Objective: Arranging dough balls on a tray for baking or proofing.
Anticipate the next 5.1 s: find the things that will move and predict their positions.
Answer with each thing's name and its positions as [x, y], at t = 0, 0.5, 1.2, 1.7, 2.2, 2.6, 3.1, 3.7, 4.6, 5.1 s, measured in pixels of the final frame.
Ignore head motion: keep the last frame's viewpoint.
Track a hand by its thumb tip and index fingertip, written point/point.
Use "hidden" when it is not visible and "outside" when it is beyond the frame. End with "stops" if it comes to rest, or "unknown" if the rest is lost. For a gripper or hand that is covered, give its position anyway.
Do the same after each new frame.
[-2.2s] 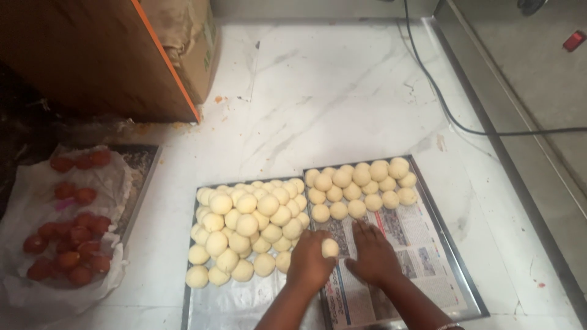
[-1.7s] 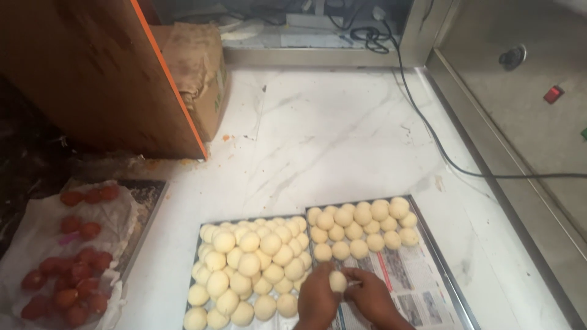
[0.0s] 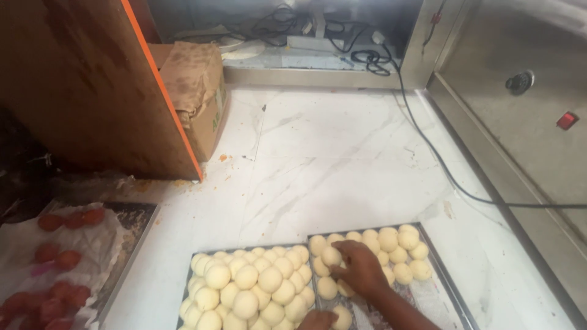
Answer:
pale dough ball: [332, 256] [346, 283] [361, 315] [361, 309] [356, 310] [350, 310] [354, 310] [353, 305] [359, 312] hidden
pale dough ball: [347, 249] [347, 249] [347, 249] [347, 249] [347, 249] [347, 249] [347, 249] [347, 249] [346, 244] [363, 287]
pale dough ball: [370, 245] [370, 245] [370, 245] [370, 245] [370, 245] [370, 245] [370, 245] [370, 245] [376, 243] [380, 279]

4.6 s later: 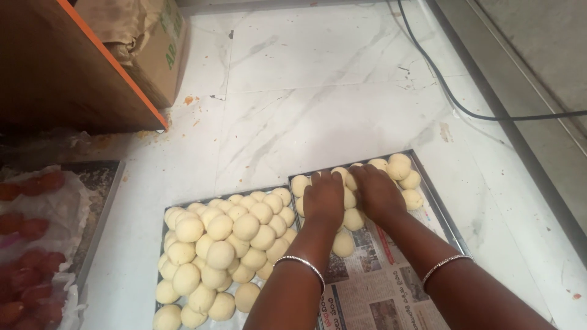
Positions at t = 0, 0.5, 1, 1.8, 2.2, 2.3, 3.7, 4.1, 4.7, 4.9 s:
pale dough ball: [328, 179] [345, 220] [349, 228] [354, 240] [355, 238] [354, 236] [364, 236] stops
pale dough ball: [359, 174] [362, 210] [373, 237] [369, 230] [371, 225] [367, 223] [376, 226] stops
pale dough ball: [378, 168] [378, 168] [378, 168] [378, 168] [378, 168] [378, 168] [378, 168] [374, 166] [402, 208] [413, 205]
pale dough ball: [398, 169] [398, 169] [398, 169] [398, 169] [398, 169] [398, 169] [393, 166] [404, 190] [405, 221] [411, 218]
left hand: [333, 198]/[334, 182] [348, 233]/[341, 207] [354, 248]/[354, 235] [344, 248]/[341, 231] [344, 254]/[340, 234] [341, 252]/[341, 239] [349, 230]/[356, 226] [367, 179]/[377, 158] [392, 220]/[402, 191] [403, 219]/[410, 194]
right hand: [359, 192]/[352, 171] [363, 226]/[363, 198] [370, 251]/[377, 225] [366, 248]/[370, 220] [355, 251]/[359, 223] [355, 253]/[358, 222] [389, 181]/[388, 158] [402, 199]/[402, 179] [399, 234]/[413, 217] [414, 235]/[432, 221]

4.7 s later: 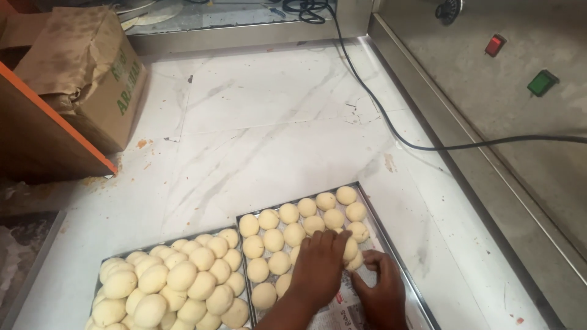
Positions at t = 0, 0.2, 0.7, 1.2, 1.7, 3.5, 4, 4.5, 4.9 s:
pale dough ball: [264, 294] [264, 294] [264, 294] [264, 294] [264, 294] hidden hidden hidden [284, 287]
pale dough ball: [285, 285] [285, 285] [285, 285] [285, 285] [285, 285] [285, 285] [280, 286] [276, 287] [269, 270]
pale dough ball: [349, 248] [360, 244] [359, 248] [357, 253] [355, 257] [340, 264] stops
pale dough ball: [356, 260] [361, 258] [373, 250] [374, 251] [369, 251] [363, 260] stops
left hand: [340, 262]/[347, 231] [352, 259]/[357, 232] [367, 263]/[366, 244] [367, 262]/[367, 240] [356, 276]/[358, 248] unknown
right hand: [350, 274]/[363, 256] [365, 275]/[381, 259] [372, 269]/[382, 251] [374, 273]/[379, 250] [367, 269]/[371, 247] [290, 305]/[297, 268] unknown

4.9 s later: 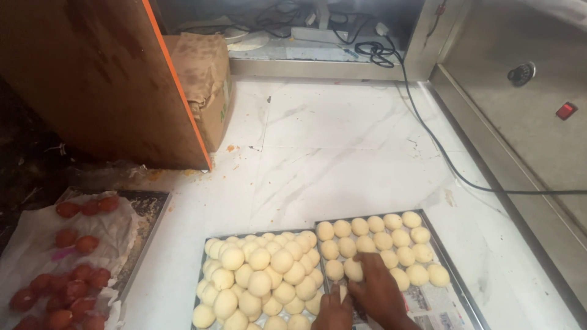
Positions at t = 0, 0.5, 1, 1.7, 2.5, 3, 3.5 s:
pale dough ball: [341, 293] [340, 293] hidden hidden hidden [374, 289] [376, 292]
pale dough ball: [354, 269] [356, 266] [334, 218] stops
left hand: [347, 308]/[349, 295] outside/[364, 304] [357, 306]/[353, 302] [354, 308]/[357, 308] [375, 282]/[365, 258] [341, 230]/[341, 221] [325, 249]/[327, 219]
right hand: [352, 282]/[358, 260] [354, 279]/[362, 255] [333, 230]/[335, 209] [350, 258]/[350, 230] [377, 286]/[376, 280] [378, 302]/[372, 278] [385, 308]/[373, 281]

